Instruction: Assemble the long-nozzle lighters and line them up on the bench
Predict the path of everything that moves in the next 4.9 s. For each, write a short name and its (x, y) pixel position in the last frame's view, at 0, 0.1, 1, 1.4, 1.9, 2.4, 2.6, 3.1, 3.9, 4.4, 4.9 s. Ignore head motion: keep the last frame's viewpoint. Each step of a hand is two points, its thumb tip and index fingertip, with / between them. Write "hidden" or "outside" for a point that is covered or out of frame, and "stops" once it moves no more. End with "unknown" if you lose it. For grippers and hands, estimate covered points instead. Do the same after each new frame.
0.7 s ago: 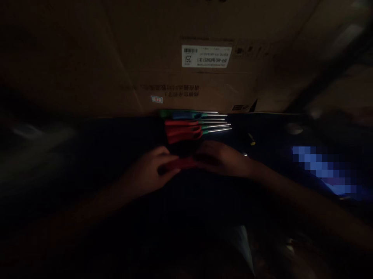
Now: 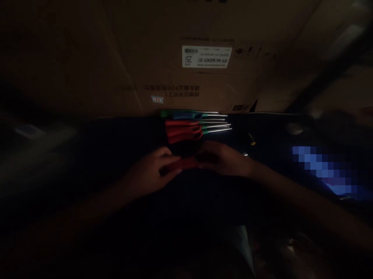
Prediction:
red long-nozzle lighter: (192, 162) (192, 162) (195, 161) (195, 162) (195, 159) (195, 161) (195, 160) (190, 165) (193, 156) (193, 151) (195, 159)
left hand: (180, 169)/(182, 159) (180, 169)/(182, 160) (178, 169)/(180, 160) (178, 168)/(180, 159) (176, 166)/(177, 160) (179, 167)/(180, 167) (180, 169)/(183, 153) (184, 172)/(182, 169) (177, 165)/(175, 164) (173, 160)/(170, 161) (179, 169)/(176, 170)
right hand: (200, 167)/(197, 159) (200, 168)/(198, 159) (210, 164)/(208, 163) (210, 164)/(208, 163) (208, 160)/(207, 159) (205, 163)/(208, 162) (206, 157)/(208, 159) (199, 168)/(191, 165) (203, 159)/(198, 152) (217, 148)/(213, 145) (203, 161)/(203, 161)

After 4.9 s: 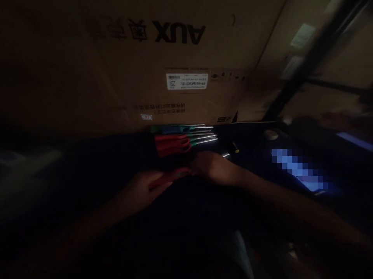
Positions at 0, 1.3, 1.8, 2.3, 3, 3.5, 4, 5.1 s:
red long-nozzle lighter: (184, 171) (187, 178) (186, 178) (187, 179) (191, 176) stops
black and yellow screwdriver: (234, 146) hidden hidden hidden (201, 143) (197, 146) (196, 148) (197, 152)
left hand: (170, 182)/(168, 184) (165, 190)/(171, 182) (169, 192)/(175, 184) (175, 192)/(179, 183) (176, 183)/(175, 170) (168, 171)/(169, 169) (167, 173)/(168, 171) (168, 177)/(169, 177)
right hand: (193, 172)/(193, 172) (213, 133)/(210, 127) (160, 163)/(158, 164) (161, 161)/(158, 164) (196, 130)/(202, 141) (201, 129)/(205, 143) (198, 132)/(205, 145) (198, 137)/(203, 148)

